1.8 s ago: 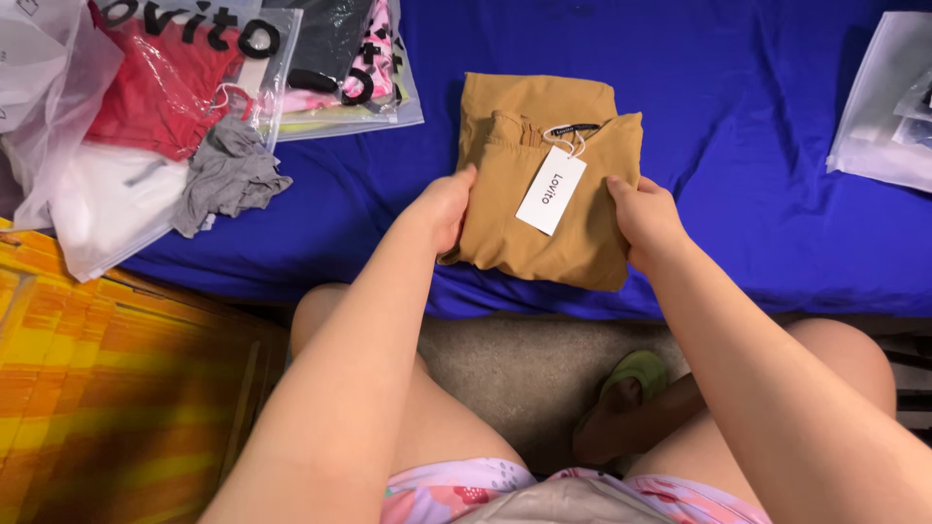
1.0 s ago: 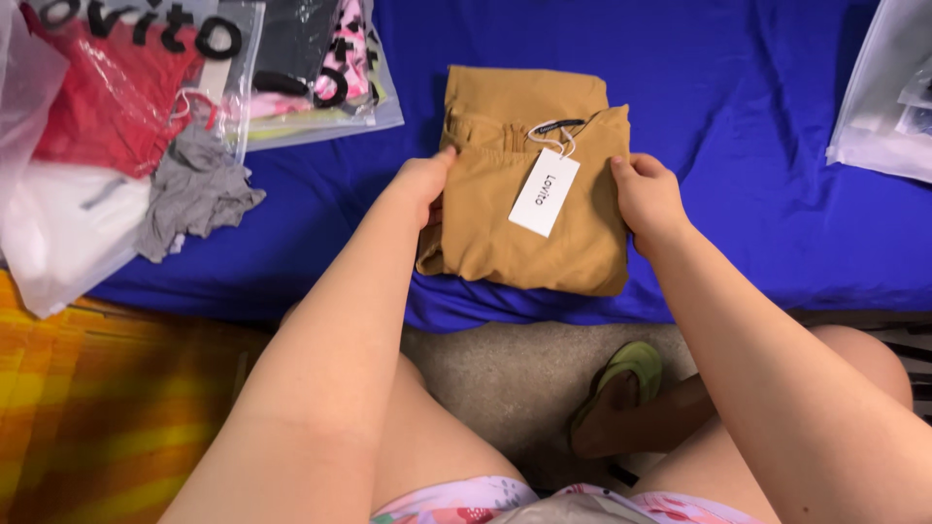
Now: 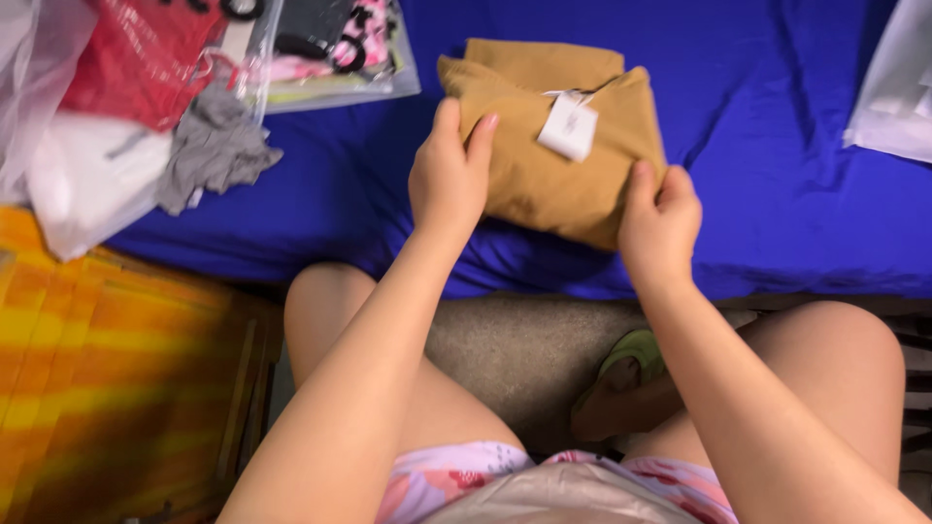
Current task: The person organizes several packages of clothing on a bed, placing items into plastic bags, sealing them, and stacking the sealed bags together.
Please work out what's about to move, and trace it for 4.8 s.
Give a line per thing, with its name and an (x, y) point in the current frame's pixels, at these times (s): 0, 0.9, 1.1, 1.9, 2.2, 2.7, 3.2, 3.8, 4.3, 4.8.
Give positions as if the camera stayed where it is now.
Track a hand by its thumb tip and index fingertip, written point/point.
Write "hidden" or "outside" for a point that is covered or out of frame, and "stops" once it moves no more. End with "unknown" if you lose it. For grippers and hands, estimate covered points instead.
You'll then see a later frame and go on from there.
folded tan garment with tag: (553, 143) (551, 150) (537, 159) (606, 170) (588, 177) (584, 173) (588, 163) (578, 187) (629, 99) (558, 186)
left hand: (490, 119)/(464, 127) (459, 96)/(455, 86) (451, 158)/(445, 144) (563, 85)/(557, 60) (506, 143)/(497, 99) (555, 187)/(536, 140) (558, 180)/(541, 134) (471, 165)/(443, 140) (504, 106)/(500, 89) (429, 226)/(450, 189)
right hand: (641, 165)/(636, 188) (641, 131)/(642, 130) (609, 165)/(619, 161) (630, 212)/(640, 197) (549, 269)/(580, 304) (558, 165)/(568, 124) (548, 166)/(554, 116) (679, 176)/(722, 150) (740, 133)/(746, 89) (695, 220)/(658, 211)

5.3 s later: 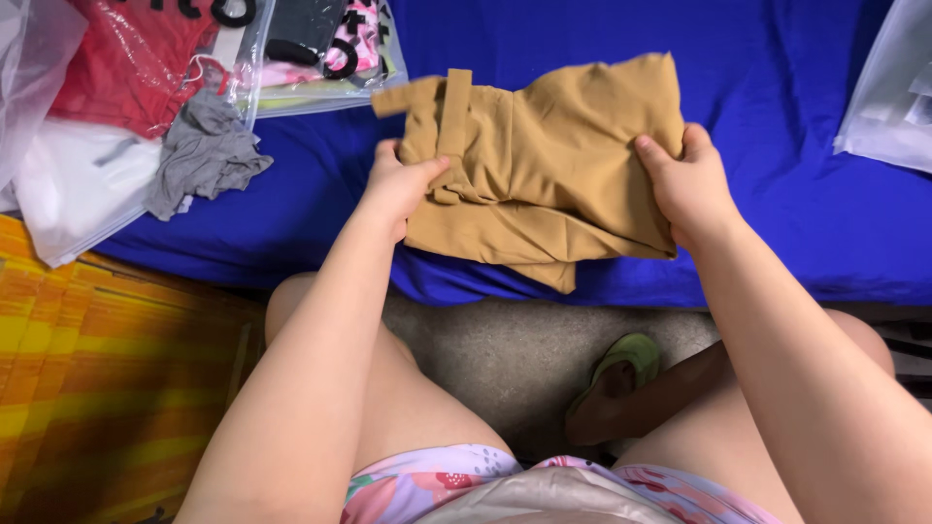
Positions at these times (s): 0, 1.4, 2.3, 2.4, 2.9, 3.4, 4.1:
frosted Lovito zip bag: hidden outside (459, 38) (508, 54) (608, 116) (569, 167) (540, 203)
left hand: (444, 158)/(414, 140) (44, 135)/(31, 127) (380, 83)/(309, 26) (366, 91)/(303, 111) (449, 197)/(455, 185) (421, 196)/(425, 185) (454, 213)/(466, 215)
right hand: (639, 143)/(650, 138) (332, 140)/(311, 81) (557, 78)/(535, 72) (616, 97)/(575, 88) (767, 159)/(711, 136) (604, 232)/(595, 205) (643, 198)/(615, 216)

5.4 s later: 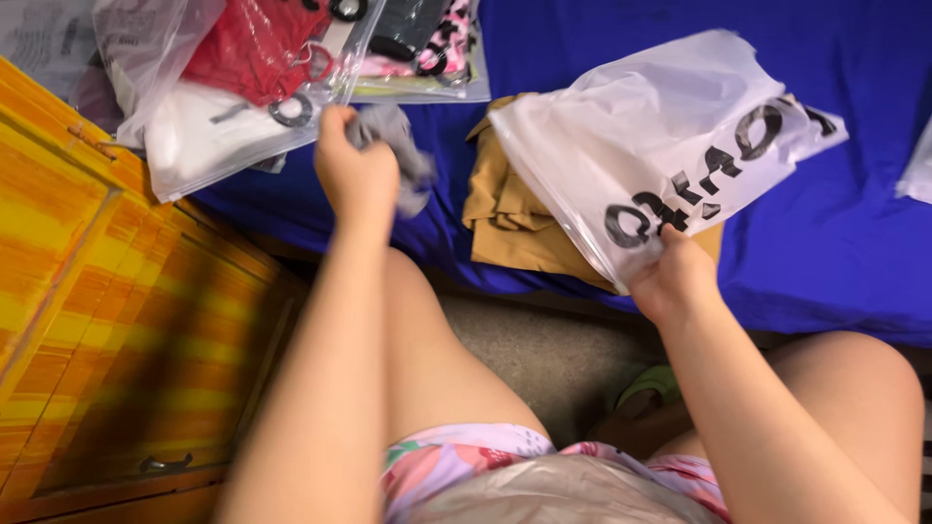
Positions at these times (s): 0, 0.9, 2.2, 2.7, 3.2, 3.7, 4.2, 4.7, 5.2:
frosted Lovito zip bag: (655, 157) (642, 152) (602, 204) (642, 162) (634, 159) (675, 168) (652, 183) (634, 193) (654, 197)
crumpled gray cloth: (393, 153) (543, 284) (471, 224) (506, 215) (705, 185) (688, 176) (603, 141) (714, 187) (603, 185)
left hand: (373, 139)/(358, 119) (586, 225)/(584, 208) (500, 168)/(491, 179) (507, 159)/(524, 169) (521, 158)/(520, 159) (566, 129)/(574, 130) (511, 148)/(503, 151) (514, 170)/(506, 166) (510, 164)/(505, 166)
right hand: (665, 220)/(645, 212) (801, 161)/(783, 183) (714, 229)/(699, 242) (591, 209)/(596, 186) (746, 163)/(720, 147) (700, 154)/(697, 136) (598, 162)/(605, 146) (717, 194)/(705, 166) (607, 228)/(611, 193)

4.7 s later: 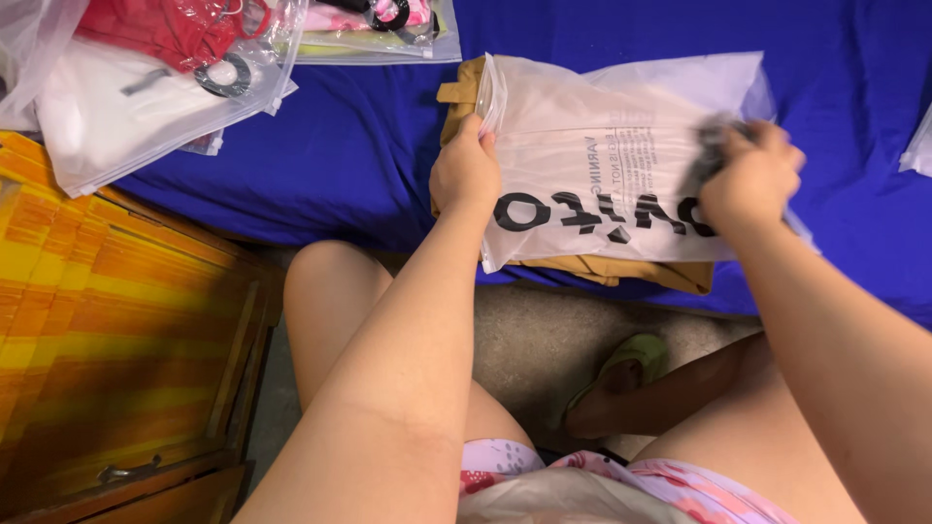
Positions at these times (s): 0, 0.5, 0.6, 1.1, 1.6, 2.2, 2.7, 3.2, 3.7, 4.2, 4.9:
frosted Lovito zip bag: (626, 163) (648, 168) (622, 165) (657, 188) (634, 186) (629, 200) (644, 187) (677, 175) (628, 205) (640, 123) (602, 146)
crumpled gray cloth: (717, 157) (589, 156) (682, 150) (529, 155) (759, 178) (727, 125) (688, 85) (519, 93) (708, 102) (584, 71) (788, 151)
left hand: (490, 135)/(482, 130) (487, 128)/(481, 129) (471, 126)/(468, 130) (485, 136)/(488, 123) (500, 138)/(500, 139) (496, 113)/(486, 134) (495, 115)/(489, 118) (496, 122)/(485, 129) (490, 122)/(481, 129) (498, 103)/(457, 23) (470, 131)/(486, 106)
right hand: (719, 165)/(708, 132) (594, 204)/(601, 163) (679, 196)/(699, 164) (526, 220)/(518, 153) (736, 218)/(741, 166) (716, 148)/(711, 107) (668, 145)/(677, 98) (556, 140)/(530, 106) (731, 138)/(735, 116) (547, 144)/(521, 88) (833, 150)/(852, 117)

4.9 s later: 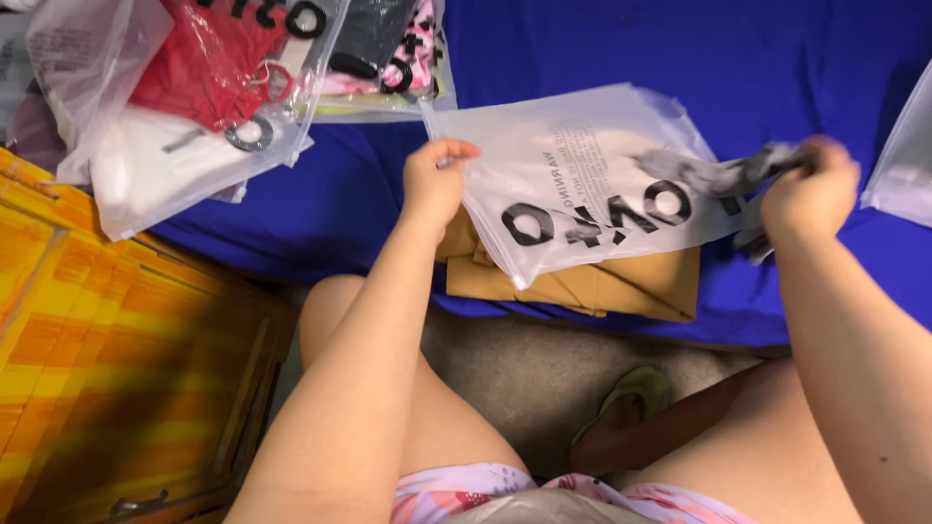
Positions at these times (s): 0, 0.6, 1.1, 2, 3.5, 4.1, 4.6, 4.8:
folded tan garment with tag: (575, 255) (575, 255) (575, 255) (593, 196) (566, 210) (566, 210) (566, 210) (558, 209)
frosted Lovito zip bag: (582, 178) (512, 114) (513, 108) (370, 69) (449, 110) (263, 47) (319, 123) (269, 128)
crumpled gray cloth: (750, 178) (765, 152) stops
left hand: (463, 167)/(477, 146) (507, 224)/(498, 193) (505, 182)/(503, 185) (348, 154)/(348, 158) (448, 166)/(451, 156) (424, 151)/(411, 95) (297, 152)/(300, 147) (301, 153)/(299, 140)
right hand: (796, 175)/(811, 146) (578, 190)/(566, 193) (596, 186)/(602, 176) (609, 211)/(615, 203) (530, 180)/(529, 144) (425, 66)/(400, 84) (492, 150)/(498, 99) (500, 181)/(510, 126)

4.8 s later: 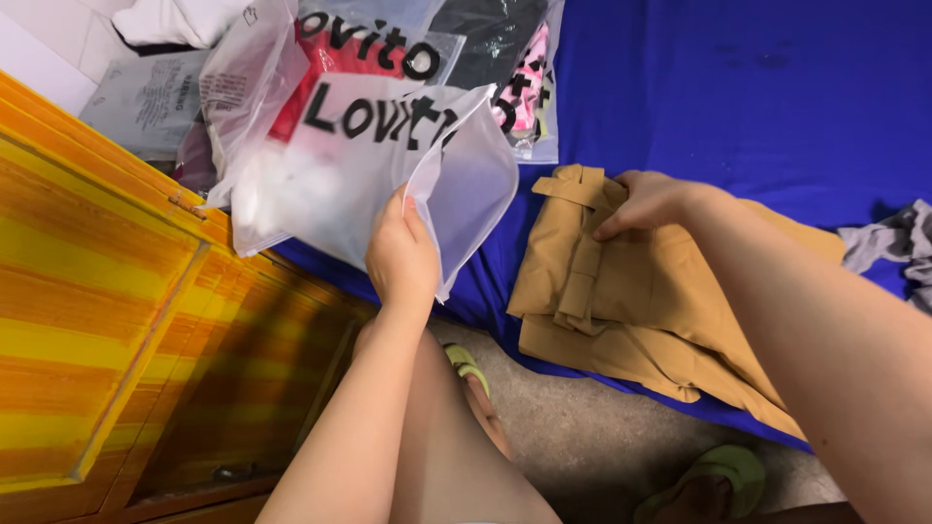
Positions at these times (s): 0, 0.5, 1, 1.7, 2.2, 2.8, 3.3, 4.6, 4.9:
folded tan garment with tag: (670, 298) (684, 312) (762, 326) (752, 346) (777, 332) (776, 320) (784, 321) (597, 284) (574, 258)
frosted Lovito zip bag: (382, 172) (392, 177) (556, 173) (622, 148) (617, 133) (626, 151) (644, 156) (782, 170) (756, 162)
left hand: (408, 199)/(406, 184) (447, 207)/(447, 188) (616, 217)/(621, 194) (650, 250)/(676, 219) (582, 242)/(585, 228) (580, 233)/(569, 223) (641, 266)/(637, 255) (618, 188)/(626, 148) (683, 340)/(677, 274)
right hand: (597, 236)/(615, 175) (621, 259)/(617, 241) (722, 266)/(699, 245) (716, 239)/(703, 235) (647, 261)/(660, 222) (666, 243)/(670, 232) (638, 245)/(649, 216) (721, 293)/(723, 295) (731, 285)/(736, 286)

